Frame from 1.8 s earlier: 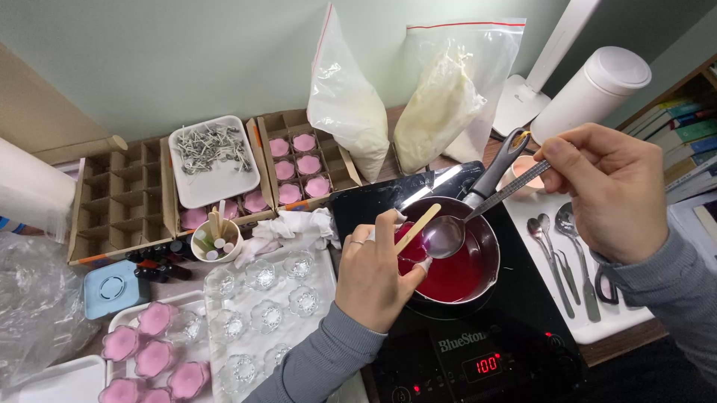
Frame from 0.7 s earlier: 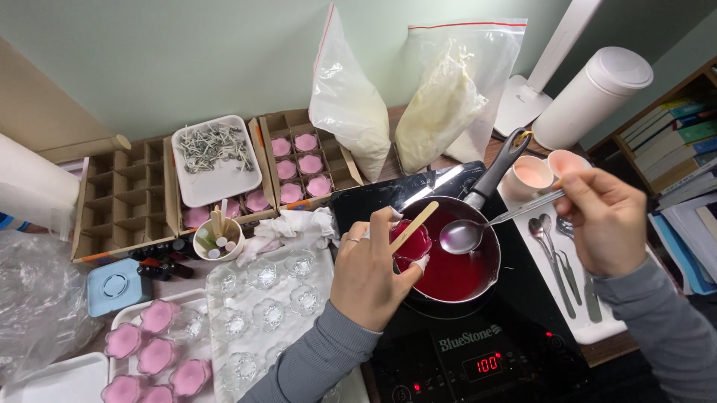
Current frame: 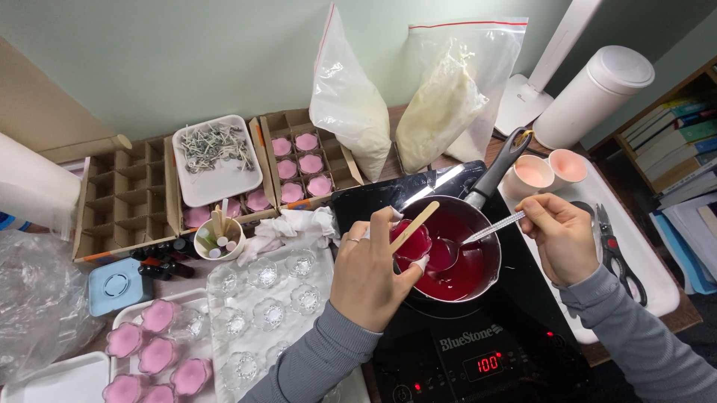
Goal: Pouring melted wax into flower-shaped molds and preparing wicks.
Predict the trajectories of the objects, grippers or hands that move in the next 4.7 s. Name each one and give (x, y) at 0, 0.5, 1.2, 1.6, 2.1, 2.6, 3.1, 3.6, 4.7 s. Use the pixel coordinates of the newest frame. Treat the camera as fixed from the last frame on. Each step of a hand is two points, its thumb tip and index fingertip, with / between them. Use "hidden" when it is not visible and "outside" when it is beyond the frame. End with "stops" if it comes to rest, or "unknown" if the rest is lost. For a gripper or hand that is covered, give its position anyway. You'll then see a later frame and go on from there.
long metal spoon: (479, 235) (505, 219) (495, 212) (492, 206) (497, 201) (494, 197) (503, 209) (501, 223) (504, 233)
flower-shaped glass mold with red wax: (410, 242) (412, 243) (415, 244) (414, 244) (413, 244) (403, 245) (351, 259) (300, 299) (316, 335)
wooden craft stick: (413, 227) (416, 228) (420, 230) (419, 229) (416, 229) (406, 231) (352, 245) (301, 288) (322, 325)
left hand: (420, 265)/(394, 217) (421, 264)/(397, 217) (429, 263)/(402, 216) (422, 265)/(399, 216) (424, 265)/(396, 216) (412, 270)/(381, 215) (359, 282)/(322, 229) (311, 320)/(275, 280) (316, 357)/(303, 315)
right hand: (532, 204)/(521, 205) (574, 183)/(560, 188) (563, 163)/(551, 168) (559, 150)/(545, 157) (570, 145)/(559, 155) (570, 147)/(554, 156) (584, 181)/(570, 192) (576, 210)/(565, 219) (581, 233)/(569, 240)

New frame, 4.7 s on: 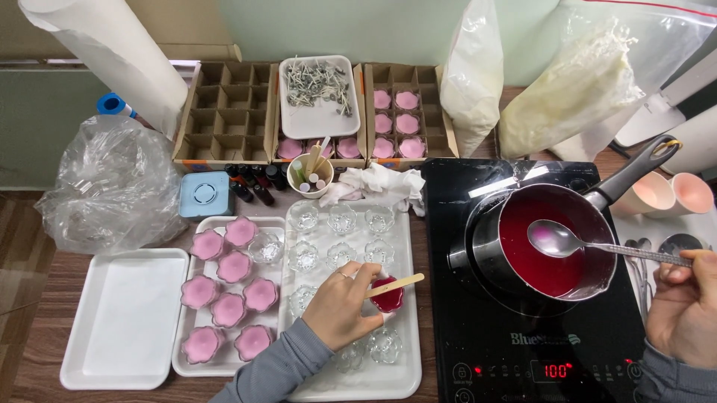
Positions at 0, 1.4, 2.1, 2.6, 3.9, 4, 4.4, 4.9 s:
wooden craft stick: (393, 285) (393, 291) (386, 291) (385, 290) (384, 297) (384, 297) (382, 298) (396, 312)
left hand: (380, 314)/(378, 271) (381, 320)/(380, 278) (358, 308)/(357, 291) (355, 308)/(355, 293) (355, 311)/(353, 298) (356, 311)/(354, 299) (358, 313)/(354, 287) (412, 336)/(380, 319)
right hand: (704, 270)/(685, 273) (689, 265)/(676, 273) (699, 290)/(679, 287) (692, 282)/(673, 283) (691, 280)/(671, 283) (690, 280)/(671, 281) (693, 282)/(671, 282) (709, 284)/(694, 290)

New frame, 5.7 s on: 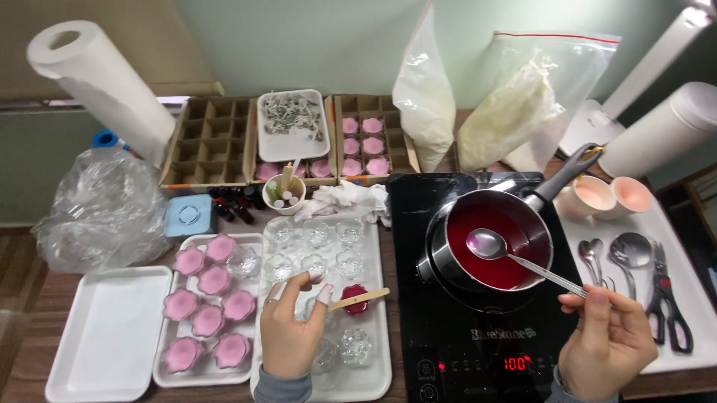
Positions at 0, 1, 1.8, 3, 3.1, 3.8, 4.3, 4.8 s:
wooden craft stick: (358, 299) (360, 300) (359, 298) (351, 265) (347, 262) (358, 268) (360, 278) (354, 295)
left hand: (326, 291)/(313, 276) (337, 319)/(333, 304) (340, 312)/(335, 309) (334, 282)/(329, 274) (330, 279)/(325, 268) (339, 281)/(337, 272) (340, 289)/(338, 282) (331, 306)/(332, 298)

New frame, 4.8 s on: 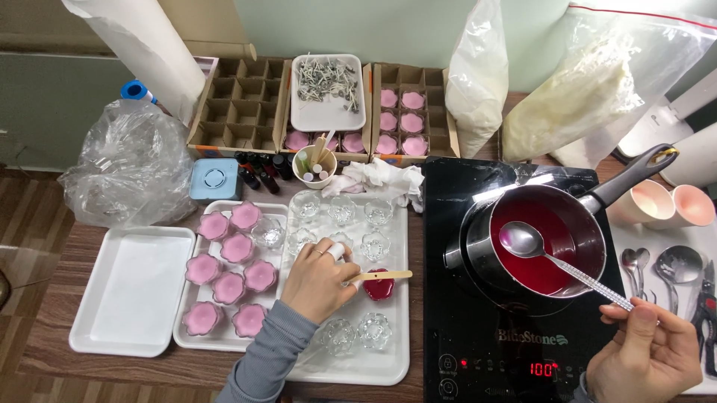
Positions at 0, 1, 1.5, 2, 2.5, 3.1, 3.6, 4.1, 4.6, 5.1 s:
long metal spoon: (561, 264) (557, 263) (558, 258) (563, 260) (559, 253) (560, 262) (585, 254) (566, 248) (557, 240) (557, 240)
wooden craft stick: (379, 275) (383, 271) (378, 251) (382, 246) (378, 239) stops
left hand: (353, 283)/(354, 276) (361, 282)/(360, 275) (356, 265)/(353, 258) (365, 256)/(360, 250) (316, 211)/(309, 198) (310, 162)/(305, 150) (309, 184)/(302, 172) (360, 203)/(356, 188) (414, 225)/(408, 205) (369, 208)/(367, 170)
right hand: (643, 316)/(634, 313) (642, 308)/(630, 310) (639, 307)/(630, 306) (647, 310)/(636, 307) (641, 306)/(635, 299) (626, 297)/(622, 297) (642, 253)/(634, 246) (619, 249)/(622, 241) (574, 259)/(592, 234) (419, 199)/(410, 161)

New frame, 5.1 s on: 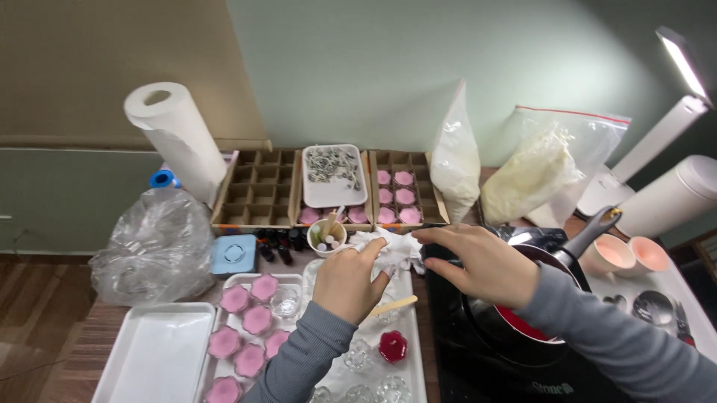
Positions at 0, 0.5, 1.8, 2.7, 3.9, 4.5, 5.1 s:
candle wick with metal tab: hidden hidden hidden (349, 182) (429, 325) (414, 321) (405, 321)
left hand: (385, 274)/(381, 241) (328, 194)/(323, 183) (322, 181)/(321, 172) (336, 191)/(332, 184) (372, 329)/(370, 312) (379, 317)/(376, 314) (376, 315)/(375, 307)
right hand: (429, 264)/(418, 232) (363, 175)/(356, 175) (350, 165)/(348, 165) (352, 184)/(354, 180) (436, 322)/(429, 312) (419, 332)/(418, 320) (413, 331)/(407, 321)

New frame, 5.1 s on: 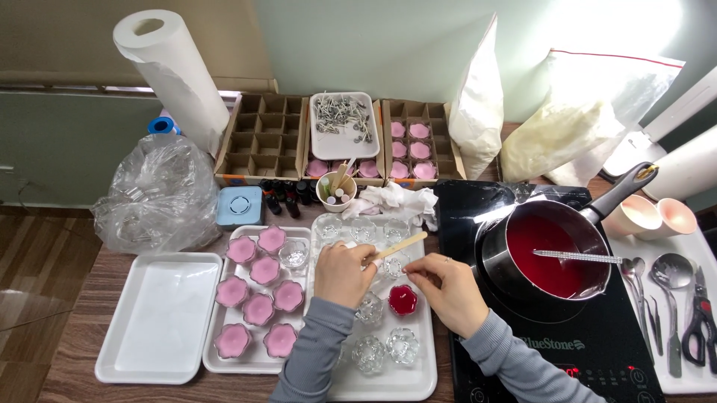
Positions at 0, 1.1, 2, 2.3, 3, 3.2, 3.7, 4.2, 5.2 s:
wooden craft stick: (397, 247) (402, 252) (389, 261) stops
right hand: (412, 279)/(407, 270) (409, 259)/(420, 231) (397, 259)/(395, 253) (398, 264)/(401, 258) (401, 263)/(404, 261) stops

